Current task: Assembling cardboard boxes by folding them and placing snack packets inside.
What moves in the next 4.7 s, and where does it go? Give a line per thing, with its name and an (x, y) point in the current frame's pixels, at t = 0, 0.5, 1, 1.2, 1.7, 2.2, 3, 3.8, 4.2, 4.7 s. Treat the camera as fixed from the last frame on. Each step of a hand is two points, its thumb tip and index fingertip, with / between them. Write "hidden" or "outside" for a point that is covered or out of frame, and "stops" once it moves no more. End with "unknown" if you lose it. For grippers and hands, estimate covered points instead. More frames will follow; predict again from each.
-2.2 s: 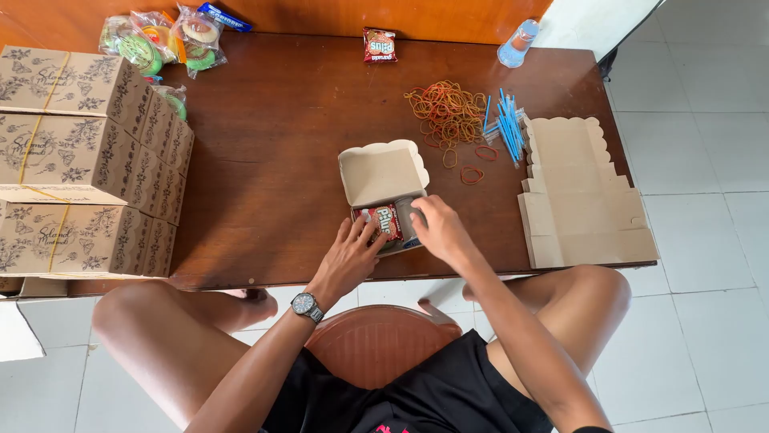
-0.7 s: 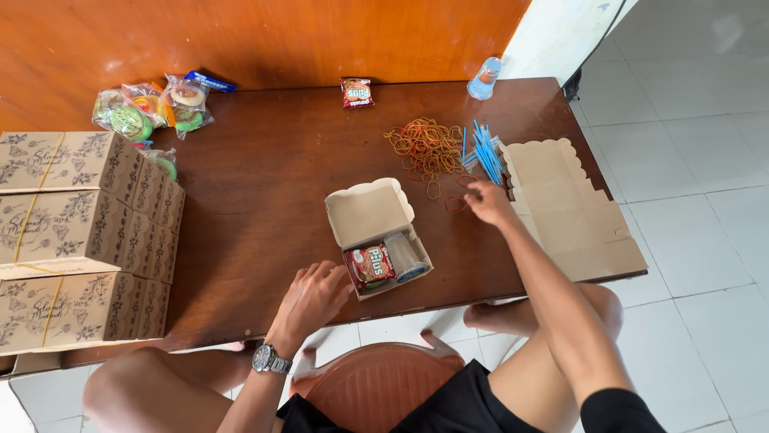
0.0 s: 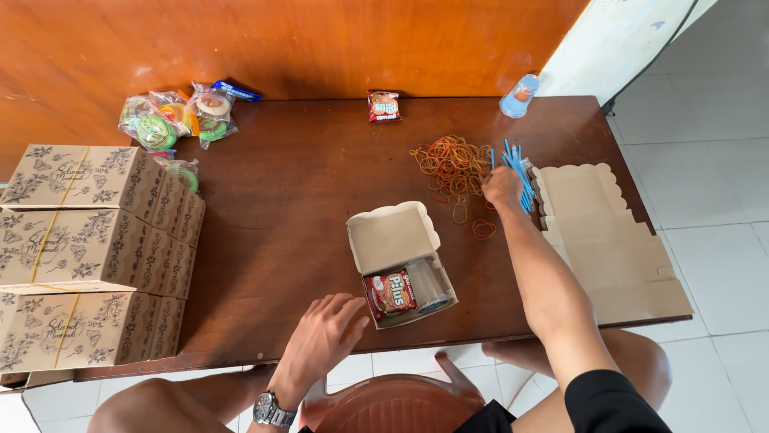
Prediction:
blue wrapped straw: hidden (488, 176) (385, 282) (388, 281) (389, 284) (386, 292) (389, 295) (407, 294) hidden hidden
left hand: (364, 319)/(364, 304) outside/(406, 404) outside (265, 349)/(286, 331) (215, 354)/(236, 331) (159, 377)/(184, 343) (179, 407)/(199, 331) (356, 263)/(347, 247) (361, 273)/(354, 252) (366, 291)/(358, 268)
right hand: (488, 177)/(493, 176) (499, 200)/(499, 189) (408, 299)/(401, 289) (409, 299)/(404, 291) (410, 296)/(401, 287) (417, 293)/(407, 291) (416, 291)/(408, 289) (440, 245)/(446, 231) (439, 252)/(442, 232) (449, 250)/(446, 241)

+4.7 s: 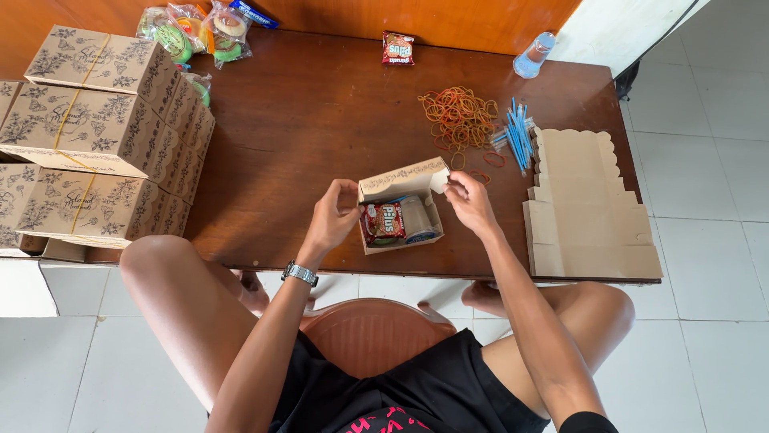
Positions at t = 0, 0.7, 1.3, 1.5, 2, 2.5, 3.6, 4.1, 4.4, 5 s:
left hand: (363, 210)/(358, 189) (354, 226)/(361, 217) (369, 219)/(354, 208) (368, 216)/(355, 206) (368, 218)/(353, 211) (367, 217)/(353, 211) (368, 220)/(354, 213) (369, 222)/(354, 208) (393, 208)/(380, 176) (408, 216)/(396, 187)
right hand: (445, 188)/(443, 180) (446, 196)/(436, 197) (430, 211)/(437, 202) (431, 214)/(437, 203) (430, 216)/(439, 207) (430, 213)/(437, 212) (427, 220)/(435, 216) (426, 220)/(436, 214) (429, 192)/(448, 175) (414, 209)/(428, 182)

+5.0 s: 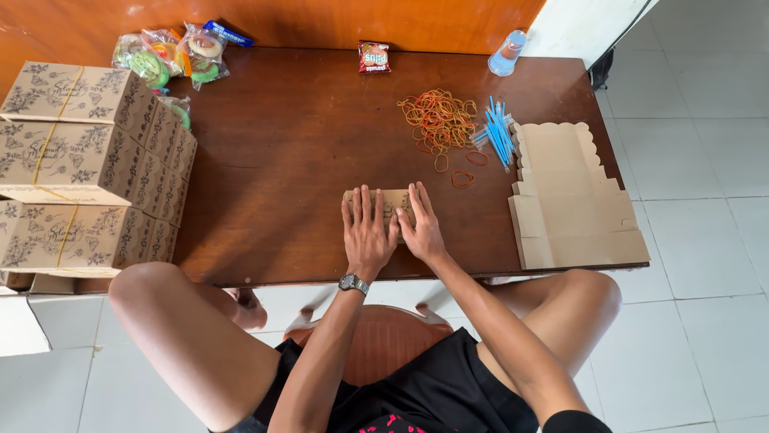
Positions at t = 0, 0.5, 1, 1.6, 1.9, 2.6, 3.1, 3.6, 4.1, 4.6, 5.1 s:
red rubber band: (463, 179) (463, 179) (463, 179) (463, 179) (463, 179) (463, 179) (462, 179) (486, 198) (448, 224) (448, 223) (460, 217)
left hand: (394, 218)/(380, 191) (384, 217)/(369, 196) (381, 222)/(351, 195) (389, 238)/(351, 198) (386, 238)/(346, 197) (379, 237)/(346, 200) (383, 249)/(347, 199) (359, 219)/(347, 207) (360, 224)/(346, 213) stops
right hand: (400, 211)/(411, 183) (412, 208)/(414, 183) (387, 228)/(414, 184) (386, 241)/(418, 185) (386, 241)/(422, 185) (430, 245)/(437, 205) (462, 184)/(467, 182) (488, 204)/(492, 204) (449, 229)/(458, 227) (443, 223)/(447, 216) (463, 224)/(455, 214)

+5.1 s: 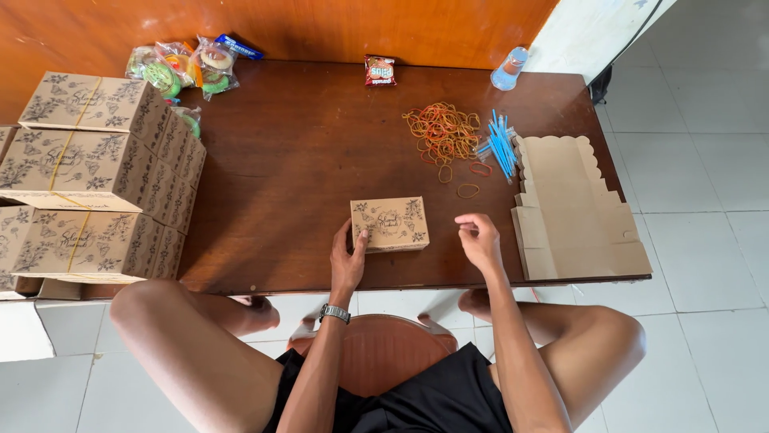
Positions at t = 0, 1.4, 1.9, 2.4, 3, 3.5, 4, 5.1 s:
floral-printed cardboard box: (389, 224) (393, 221) (393, 221) (395, 223) (391, 228) (391, 220) (395, 226) (409, 337)
red rubber band: (464, 226) (393, 256) (451, 221) hidden hidden hidden hidden (411, 281)
left hand: (366, 232)/(351, 221) (394, 224)/(389, 218) (373, 220)/(360, 204) (375, 222)/(362, 211) (376, 233)/(350, 226) (368, 228)/(352, 221) (361, 221)/(354, 227) (408, 268)/(392, 277)
right hand: (467, 233)/(459, 222) (401, 279)/(399, 267) (442, 220)/(443, 210) (418, 230)/(426, 223) (427, 227)/(431, 228) (436, 213)/(431, 221) (429, 218)/(437, 221) (418, 305)/(397, 278)

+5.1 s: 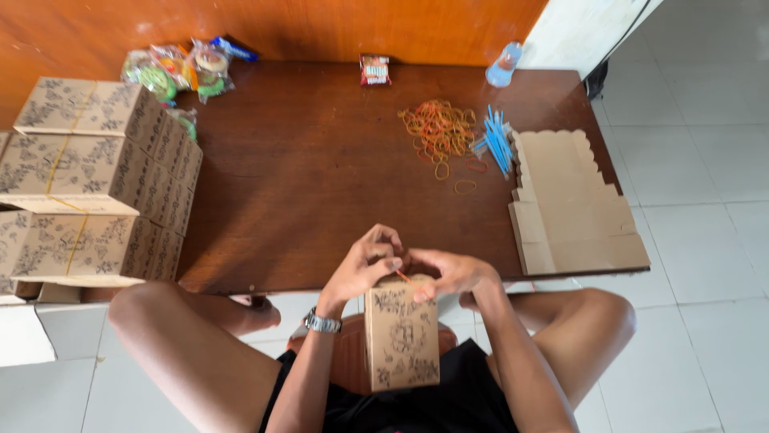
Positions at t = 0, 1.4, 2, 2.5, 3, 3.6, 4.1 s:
floral-printed cardboard box: (402, 333) (399, 293) (403, 272) (403, 241) (400, 236) (402, 228) (401, 228)
red rubber band: (404, 277) (405, 264) (412, 247) (411, 227) (408, 220) (403, 210) (402, 215)
left hand: (402, 265)/(386, 274) (381, 254)/(354, 269) (376, 248)/(374, 251) (378, 240)/(372, 231) (383, 238)/(373, 235) (366, 226)/(360, 210) (374, 230)/(375, 216)
right hand: (412, 301)/(391, 274) (432, 271)/(417, 245) (428, 240)/(424, 226) (428, 218)/(432, 212) (414, 217)/(424, 211) (436, 212)/(430, 196) (433, 226)/(428, 214)

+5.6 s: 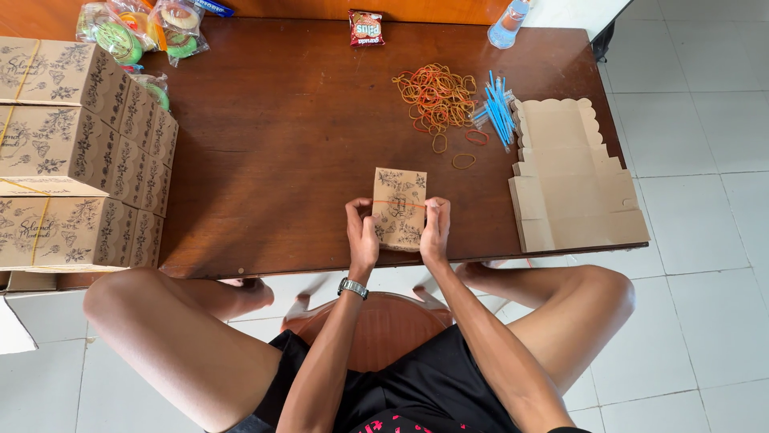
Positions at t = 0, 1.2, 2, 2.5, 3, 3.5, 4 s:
floral-printed cardboard box: (399, 208) (402, 209) (403, 210) (389, 206) (383, 209) stops
red rubber band: (399, 203) (402, 202) (404, 202) (391, 194) (387, 198) (380, 205) (383, 204)
left hand: (375, 216)/(370, 202) (379, 206)/(373, 197) (389, 197)/(379, 222) (373, 189)/(370, 205) (360, 191)/(361, 201) (331, 192)/(327, 185) (346, 216)/(317, 203)
right hand: (436, 200)/(428, 206) (432, 192)/(434, 202) (428, 192)/(436, 206) (425, 196)/(412, 206) (415, 199)/(410, 208) (431, 189)/(427, 189) (431, 191)/(425, 198)

